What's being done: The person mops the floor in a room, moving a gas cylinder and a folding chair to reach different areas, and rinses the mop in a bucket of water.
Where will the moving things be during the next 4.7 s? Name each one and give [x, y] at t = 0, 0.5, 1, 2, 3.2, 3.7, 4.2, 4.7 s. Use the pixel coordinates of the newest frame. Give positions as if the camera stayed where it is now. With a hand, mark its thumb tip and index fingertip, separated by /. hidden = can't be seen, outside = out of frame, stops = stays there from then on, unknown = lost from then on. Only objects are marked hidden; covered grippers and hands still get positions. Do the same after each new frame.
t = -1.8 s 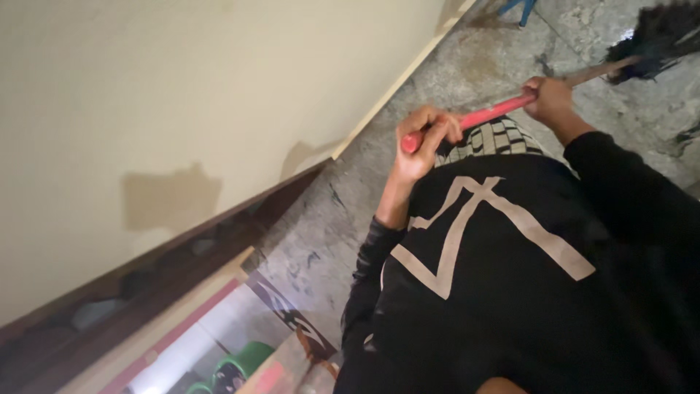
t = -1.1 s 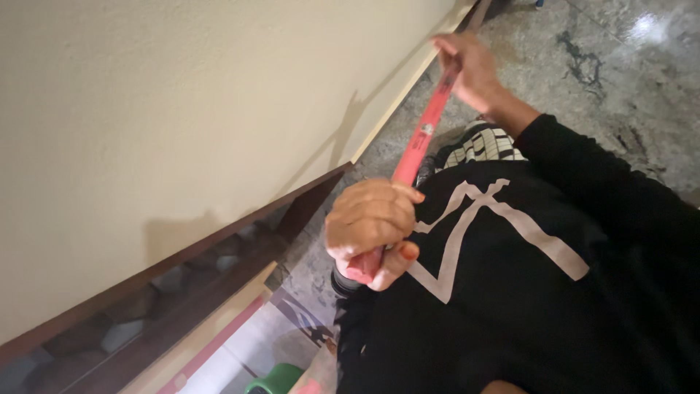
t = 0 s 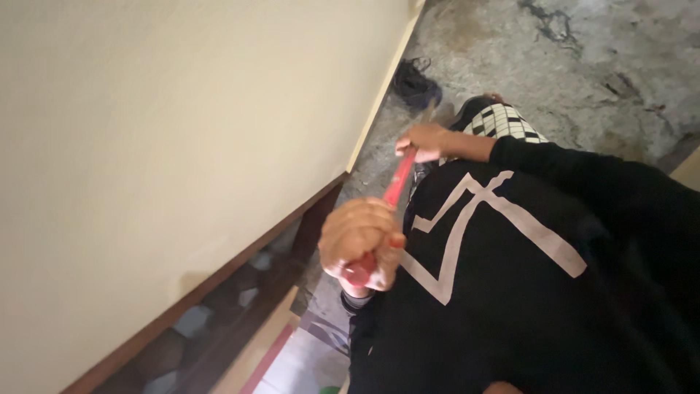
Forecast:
string mop with red handle: [409, 159] [552, 39] [695, 33] [560, 213] [500, 61] [541, 153] [570, 231] outside
left hand: [401, 235]/[388, 245] [589, 58]/[558, 78] outside [588, 135]/[569, 136] [470, 118]/[459, 108] [594, 125]/[550, 140] [619, 208]/[591, 210] outside/[674, 96]
right hand: [407, 162]/[409, 157] [518, 54]/[512, 50] [625, 47]/[636, 35] [541, 209]/[539, 206] [468, 59]/[472, 45] [498, 145]/[505, 132] [554, 226]/[554, 224] [653, 123]/[659, 118]

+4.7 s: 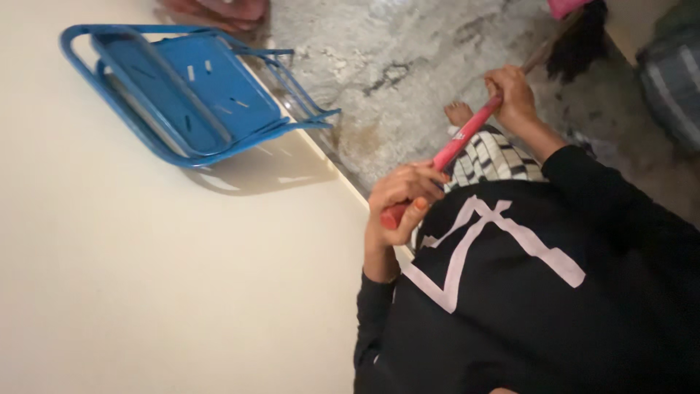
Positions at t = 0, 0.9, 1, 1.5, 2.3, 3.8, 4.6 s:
string mop with red handle: [491, 106] [424, 42] [416, 75] [390, 165] [447, 166] [473, 294] [470, 306]
left hand: [427, 199]/[427, 204] [446, 123]/[439, 125] [440, 150]/[437, 152] [389, 258]/[395, 248] [438, 261]/[444, 256] outside outside
right hand: [491, 83]/[489, 79] [413, 45]/[414, 25] [407, 76]/[405, 61] [389, 151]/[392, 143] [436, 139]/[445, 136] [448, 241]/[455, 235] [430, 242]/[434, 236]

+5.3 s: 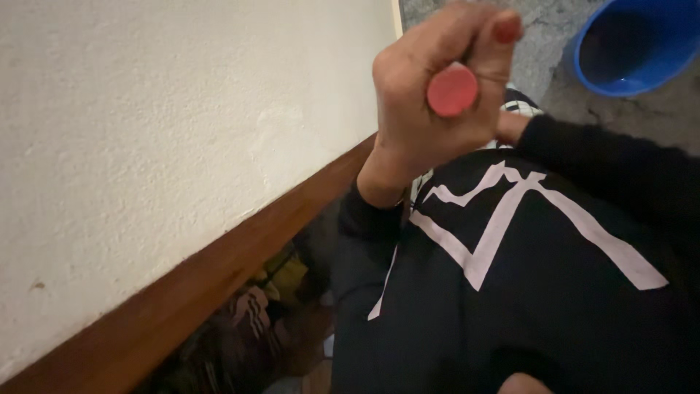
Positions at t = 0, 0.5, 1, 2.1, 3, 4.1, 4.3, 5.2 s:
string mop with red handle: [453, 92] [443, 62] outside outside outside outside outside outside
left hand: [518, 47]/[511, 32] outside outside outside outside outside unknown
right hand: [422, 92]/[421, 84] [423, 98]/[424, 93] [455, 1]/outside outside outside outside outside outside

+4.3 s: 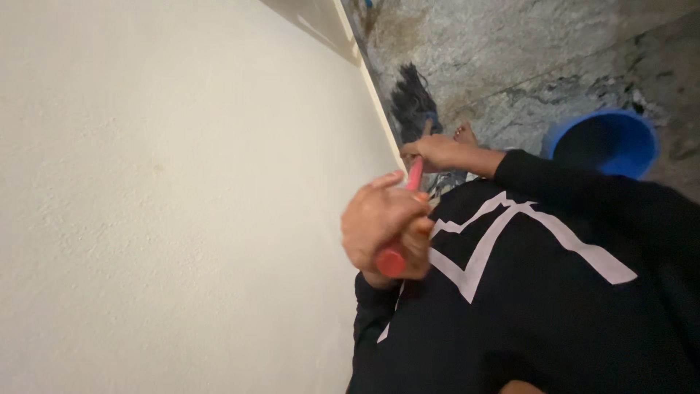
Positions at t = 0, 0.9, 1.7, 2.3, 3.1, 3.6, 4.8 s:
string mop with red handle: [417, 167] outside outside [583, 119] [495, 204] [497, 271] [473, 359]
left hand: [429, 210]/[424, 200] outside outside [559, 141]/[571, 141] [591, 332]/[596, 320] outside/[552, 389] outside
right hand: [411, 166]/[406, 157] outside outside [582, 104]/[586, 96] [467, 166]/[462, 157] [476, 228]/[464, 222] [452, 303]/[452, 294]

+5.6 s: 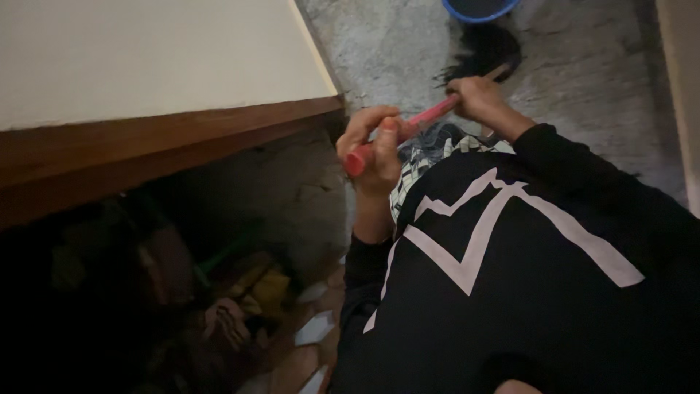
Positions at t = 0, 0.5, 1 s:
string mop with red handle: [445, 106] [552, 60] [568, 58]
left hand: [388, 118]/[393, 108] [546, 142]/[553, 135] [518, 101]/[535, 93]
right hand: [451, 105]/[449, 98] [538, 42]/[545, 41] [539, 59]/[553, 60]

